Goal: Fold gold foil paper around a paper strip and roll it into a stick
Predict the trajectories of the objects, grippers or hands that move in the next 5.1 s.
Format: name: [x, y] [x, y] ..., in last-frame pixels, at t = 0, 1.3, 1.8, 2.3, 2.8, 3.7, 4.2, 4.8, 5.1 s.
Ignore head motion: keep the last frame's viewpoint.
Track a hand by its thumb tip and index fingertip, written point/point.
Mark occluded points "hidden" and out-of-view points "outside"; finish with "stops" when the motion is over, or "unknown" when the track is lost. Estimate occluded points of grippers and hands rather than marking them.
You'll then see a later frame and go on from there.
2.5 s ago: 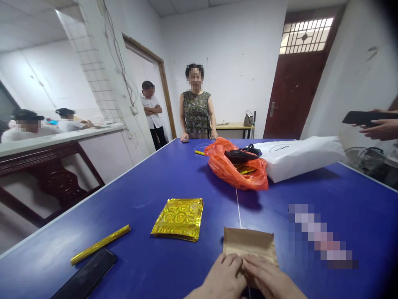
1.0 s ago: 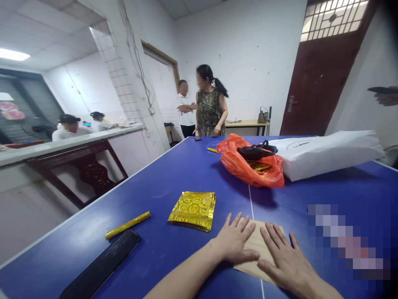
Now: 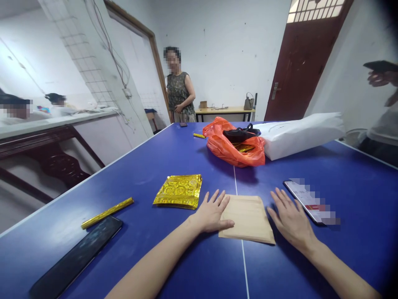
right hand: [268, 210]/[268, 194] [248, 237]/[242, 224] [253, 229]/[246, 218] [257, 222]/[255, 226] [259, 217]/[259, 222] [259, 217]/[257, 220] [259, 217]/[259, 220] [262, 216]/[260, 217] [264, 215]/[261, 215]

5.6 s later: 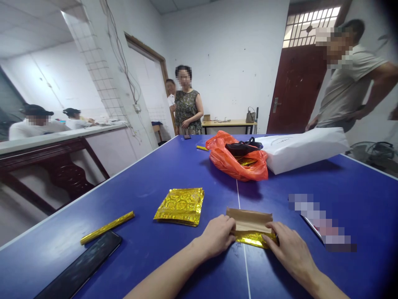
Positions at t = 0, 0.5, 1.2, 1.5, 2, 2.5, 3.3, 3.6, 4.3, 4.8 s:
left hand: [234, 239]/[234, 231] [235, 235]/[237, 228] [240, 241]/[239, 241] [236, 239]/[237, 238] [236, 241]/[235, 240] [236, 240]/[236, 240] [231, 230]/[235, 227] [232, 232]/[235, 227] [241, 242]/[235, 226] [239, 239]/[237, 237]
right hand: [267, 234]/[266, 229] [253, 265]/[238, 247] [255, 251]/[252, 246] [262, 240]/[262, 244] [264, 239]/[263, 241] [263, 240]/[264, 243] [249, 271]/[251, 266] [248, 274]/[250, 267] unknown

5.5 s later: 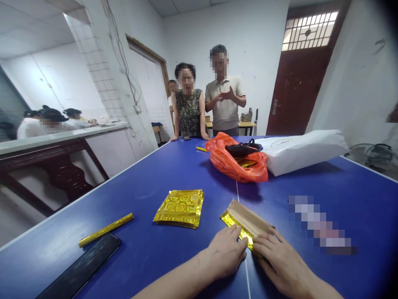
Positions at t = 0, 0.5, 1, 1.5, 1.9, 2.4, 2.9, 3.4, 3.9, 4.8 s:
gold foil sheet with brown paper backing: [246, 224] [240, 228] [244, 231] [245, 234] [245, 238] [245, 239] [239, 245] [242, 240] [247, 236] [248, 237]
left hand: [247, 254]/[247, 241] [243, 246]/[243, 238] [240, 251]/[242, 252] [234, 244]/[238, 248] [233, 248]/[236, 249] [232, 247]/[234, 246] [248, 267]/[248, 256] [244, 248]/[246, 246] [248, 263]/[246, 259] [249, 266]/[247, 257]
right hand: [265, 257]/[251, 253] [260, 247]/[255, 248] [264, 250]/[253, 246] [262, 241]/[264, 248] [262, 241]/[264, 248] [263, 243]/[265, 248] [261, 254]/[252, 255] [268, 255]/[254, 257] [256, 257]/[253, 265] [257, 258]/[254, 265]

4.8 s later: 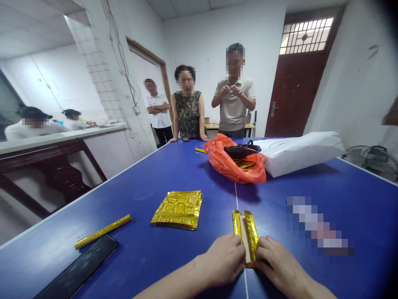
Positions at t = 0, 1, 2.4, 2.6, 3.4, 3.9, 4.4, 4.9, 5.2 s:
gold foil sheet with brown paper backing: [246, 238] [242, 245] [244, 235] [242, 235] [245, 237] stops
left hand: [246, 266]/[245, 258] [255, 289]/[249, 268] [248, 274]/[246, 246] [250, 274]/[244, 245] [255, 273]/[244, 231] [254, 273]/[243, 230] [255, 276]/[243, 232] [258, 279]/[245, 235] [257, 278]/[245, 234]
right hand: [255, 259]/[251, 266] [271, 246]/[262, 254] [252, 266]/[243, 251] [250, 268]/[244, 248] [258, 255]/[246, 241] [252, 260]/[245, 239] [252, 259]/[246, 242] [253, 258]/[248, 243] [254, 259]/[247, 245]

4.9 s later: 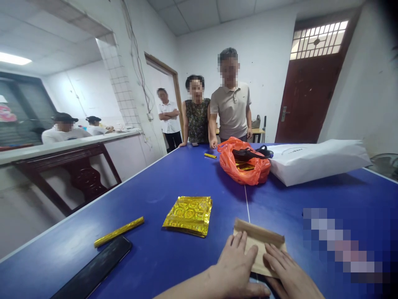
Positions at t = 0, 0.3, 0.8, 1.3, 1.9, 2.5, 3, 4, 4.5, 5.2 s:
gold foil sheet with brown paper backing: [259, 247] [259, 250] [258, 244] [259, 250] [257, 244] [258, 244] [257, 244] [258, 243] [255, 238] [253, 237]
left hand: [275, 298]/[259, 247] [274, 297]/[258, 247] [268, 293]/[255, 245] [255, 275]/[251, 251] [263, 283]/[250, 253] [261, 278]/[249, 246] [260, 277]/[249, 249] [255, 265]/[253, 243] [252, 261]/[250, 235] [252, 259]/[251, 233]
right hand: [268, 274]/[261, 257] [268, 275]/[260, 259] [267, 275]/[261, 254] [272, 270]/[268, 267] [271, 271]/[267, 267] [270, 272]/[265, 263] [269, 270]/[264, 262] [270, 271]/[262, 256] [269, 266]/[260, 249] [266, 265]/[258, 245]

